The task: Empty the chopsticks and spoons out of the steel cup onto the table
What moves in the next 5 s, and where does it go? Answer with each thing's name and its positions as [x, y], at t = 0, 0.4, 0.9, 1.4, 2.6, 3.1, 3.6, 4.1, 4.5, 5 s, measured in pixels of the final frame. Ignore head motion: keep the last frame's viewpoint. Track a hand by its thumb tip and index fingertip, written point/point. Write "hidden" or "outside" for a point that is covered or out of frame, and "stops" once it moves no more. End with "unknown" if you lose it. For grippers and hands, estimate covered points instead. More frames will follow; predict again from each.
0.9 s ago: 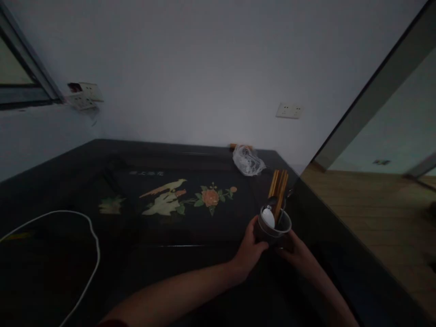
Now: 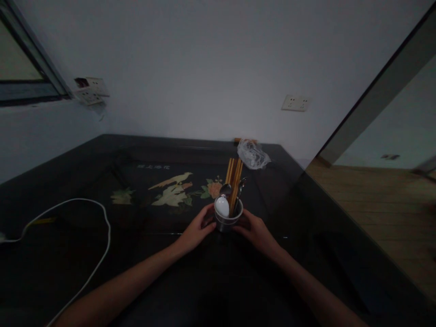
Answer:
small bunch of chopsticks with steel spoon: [236, 186] [234, 186] [234, 187] [234, 187] [231, 186] [233, 186] [235, 184] [269, 166] [240, 147] [168, 196]
left hand: [218, 223]/[219, 205] [213, 224]/[214, 207] [213, 223]/[215, 207] [214, 224]/[215, 208] [216, 228]/[215, 209] [216, 228]/[216, 209] [214, 229]/[215, 209] [211, 227]/[213, 205] [215, 249]/[216, 240] [220, 289]/[223, 274]
right hand: [234, 228]/[231, 210] [234, 229]/[230, 210] [236, 231]/[230, 212] [247, 200]/[244, 192] [227, 194]/[232, 197] [229, 193]/[233, 195] [229, 193]/[231, 192] [252, 175]/[257, 177] [204, 168]/[207, 166] [159, 191]/[167, 195]

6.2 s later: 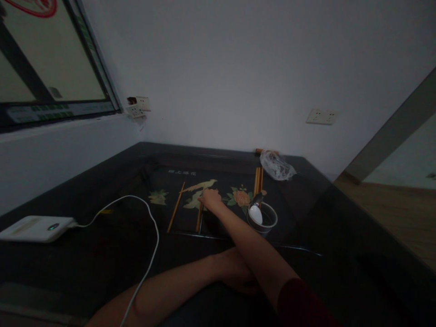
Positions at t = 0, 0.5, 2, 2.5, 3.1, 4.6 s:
small bunch of chopsticks with steel spoon: [200, 216] [199, 220] hidden [220, 194] stops
white ceramic spoon: [255, 214] [255, 214] [255, 214] [255, 214] [255, 217] [263, 198]
left hand: [261, 294]/[274, 283] [261, 294]/[275, 283] [256, 196]/[254, 195] [257, 200]/[254, 198] [252, 203]/[250, 204] [255, 187]/[253, 190]
right hand: [199, 200]/[205, 195] [195, 202]/[199, 201] [265, 211]/[264, 207] [259, 216]/[260, 209] [261, 220]/[260, 216] [266, 199]/[263, 198]

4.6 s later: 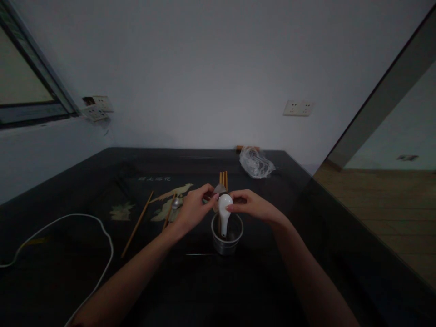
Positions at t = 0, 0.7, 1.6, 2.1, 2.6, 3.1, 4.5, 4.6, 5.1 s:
large bunch of chopsticks with steel spoon: [223, 196] [222, 200] [230, 201] [235, 182] [137, 190] [136, 224] [137, 229] [138, 231] [140, 230]
white ceramic spoon: [225, 208] [217, 211] [223, 200] [227, 174] [127, 177] [135, 209] [135, 211] [137, 211] [145, 213]
left hand: [217, 195]/[216, 198] [216, 193]/[214, 195] [216, 209]/[219, 193] [213, 203]/[215, 181] [142, 186]/[151, 176] [143, 213]/[145, 209] [136, 216]/[136, 211] [139, 217]/[139, 210] [146, 219]/[147, 214]
right hand: [225, 210]/[225, 208] [219, 213]/[221, 211] [225, 202]/[226, 201] [229, 180]/[232, 179] [123, 176]/[134, 180] [136, 204]/[143, 206] [145, 219]/[145, 217] [146, 220]/[146, 215] [159, 217]/[159, 217]

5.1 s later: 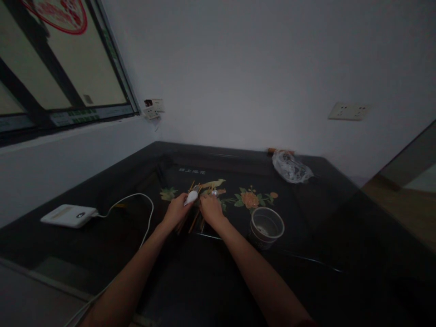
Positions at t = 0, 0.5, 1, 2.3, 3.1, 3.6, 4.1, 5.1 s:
steel cup: [266, 229] [266, 229] [266, 229] [266, 229] [278, 231] [240, 190] [181, 185] [183, 189]
large bunch of chopsticks with steel spoon: [189, 210] [193, 211] [198, 207] stops
white ceramic spoon: [191, 197] [197, 199] [201, 197] [209, 197] stops
left hand: [191, 202]/[191, 198] [196, 205]/[194, 203] [197, 205]/[197, 197] [201, 207]/[199, 201] [275, 256]/[272, 218] [247, 205]/[237, 186] [188, 192]/[178, 182] [189, 199]/[182, 188]
right hand: [202, 203]/[201, 203] [205, 203]/[203, 204] [204, 200]/[202, 201] [326, 242]/[317, 241] [283, 221]/[278, 217] [282, 219]/[278, 218] [258, 223]/[251, 222] [181, 230]/[187, 215]

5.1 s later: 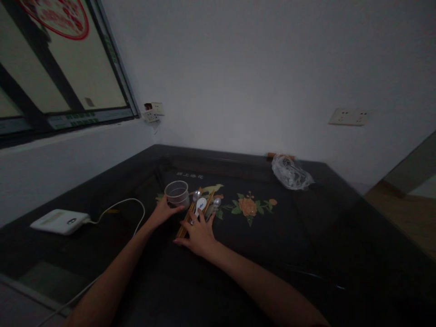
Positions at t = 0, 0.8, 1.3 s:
left hand: [183, 205]/[177, 194] [181, 207]/[175, 193] [170, 192]/[158, 179]
right hand: [173, 240]/[180, 223] [175, 228]/[183, 212] [193, 226]/[193, 212]

